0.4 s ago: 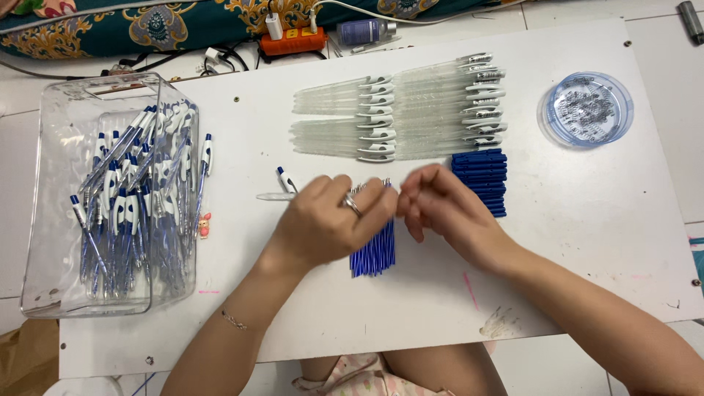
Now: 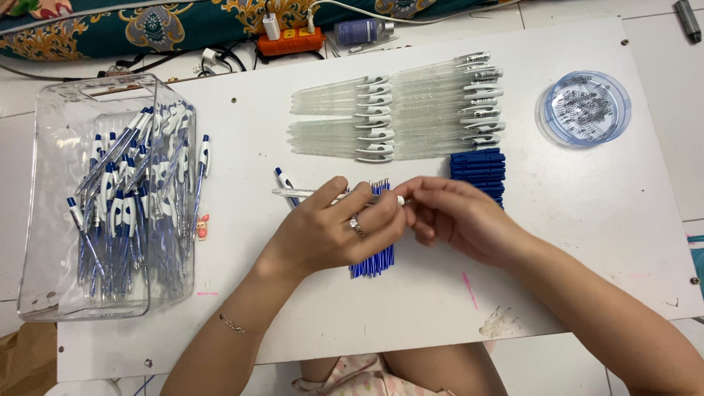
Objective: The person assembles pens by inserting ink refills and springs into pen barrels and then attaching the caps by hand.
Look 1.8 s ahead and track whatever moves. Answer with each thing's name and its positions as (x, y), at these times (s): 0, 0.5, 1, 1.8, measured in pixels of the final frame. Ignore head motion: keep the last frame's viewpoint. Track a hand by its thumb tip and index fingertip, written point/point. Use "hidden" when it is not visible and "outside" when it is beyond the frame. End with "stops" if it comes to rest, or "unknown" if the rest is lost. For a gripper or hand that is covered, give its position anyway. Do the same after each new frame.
left hand: (398, 203)/(393, 213) (346, 152)/(348, 149) (354, 97)/(359, 95) (335, 106)/(356, 109)
right hand: (419, 191)/(390, 197) (602, 91)/(598, 68) (566, 96)/(571, 89) (565, 99)/(568, 90)

